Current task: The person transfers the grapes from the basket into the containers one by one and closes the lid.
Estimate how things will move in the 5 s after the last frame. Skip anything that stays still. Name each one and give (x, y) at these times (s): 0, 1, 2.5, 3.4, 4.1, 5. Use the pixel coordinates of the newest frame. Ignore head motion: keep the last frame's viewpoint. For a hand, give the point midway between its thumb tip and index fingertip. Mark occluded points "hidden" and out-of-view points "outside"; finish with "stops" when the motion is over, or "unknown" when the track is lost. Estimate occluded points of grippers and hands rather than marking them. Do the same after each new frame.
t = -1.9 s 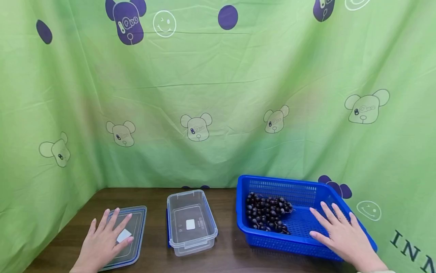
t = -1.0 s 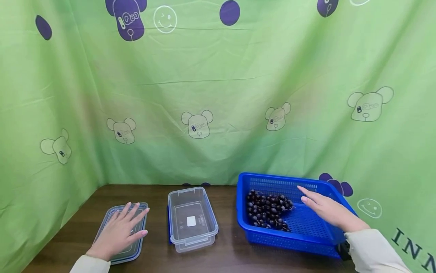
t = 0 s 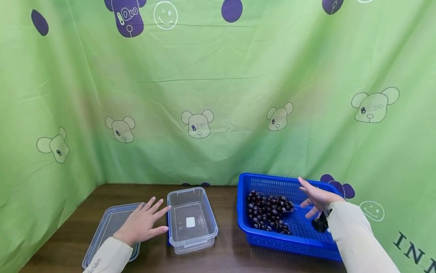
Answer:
bunch of dark grapes: (278, 209) (278, 209) (272, 213) (274, 212) hidden (280, 197)
right hand: (311, 184) (292, 199) (284, 201) (282, 205) unknown

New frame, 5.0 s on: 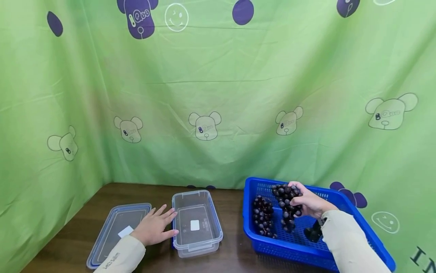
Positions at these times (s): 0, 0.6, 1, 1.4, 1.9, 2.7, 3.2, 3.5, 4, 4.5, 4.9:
bunch of dark grapes: (287, 203) (270, 195) (255, 192) (235, 191) (218, 197) (197, 202) (190, 215) (188, 220) stops
right hand: (299, 194) (283, 186) (266, 182) (247, 181) (230, 186) (209, 193) (202, 206) (201, 212) (197, 219) (196, 222) (204, 218)

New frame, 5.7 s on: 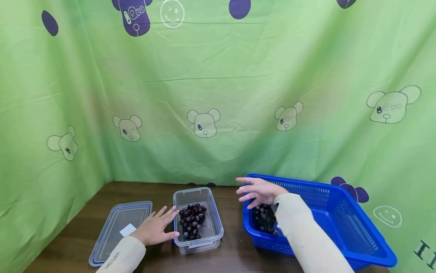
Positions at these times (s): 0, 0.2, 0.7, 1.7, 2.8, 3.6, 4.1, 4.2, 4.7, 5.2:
bunch of dark grapes: (264, 217) (264, 217) (264, 217) (264, 217) (262, 214) (259, 212) (259, 212) (259, 212) (263, 210) (266, 199)
right hand: (249, 185) (267, 184) (291, 189) (290, 197) (270, 202) (270, 203) (272, 202) (272, 201) (276, 198) (278, 190)

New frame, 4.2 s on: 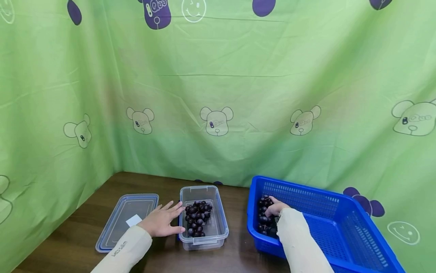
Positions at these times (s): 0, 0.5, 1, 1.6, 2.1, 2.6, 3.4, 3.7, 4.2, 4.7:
bunch of dark grapes: (267, 216) (272, 214) (276, 204) (274, 193) (270, 192) (260, 192) (226, 198) (215, 198) (214, 202) (211, 208)
right hand: (281, 206) (284, 203) (287, 196) (288, 185) (282, 184) (271, 184) (236, 189) (225, 190) (224, 195) (222, 201)

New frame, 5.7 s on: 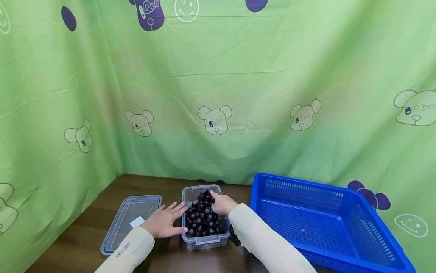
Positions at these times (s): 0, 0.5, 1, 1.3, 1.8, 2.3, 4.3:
bunch of dark grapes: (210, 211) (208, 212) (206, 221) stops
right hand: (225, 198) (231, 211) unknown

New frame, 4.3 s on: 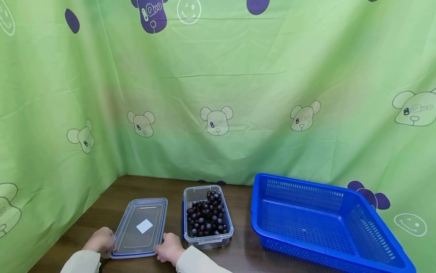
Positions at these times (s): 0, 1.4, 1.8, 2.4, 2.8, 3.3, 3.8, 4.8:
clear plastic lid with blue rim: (142, 226) (145, 212) (159, 202) (184, 197) (198, 193) (197, 195) (196, 193) (200, 178)
right hand: (169, 243) (175, 225) (193, 216) (220, 210) (233, 205) (234, 196) (233, 193) (235, 183)

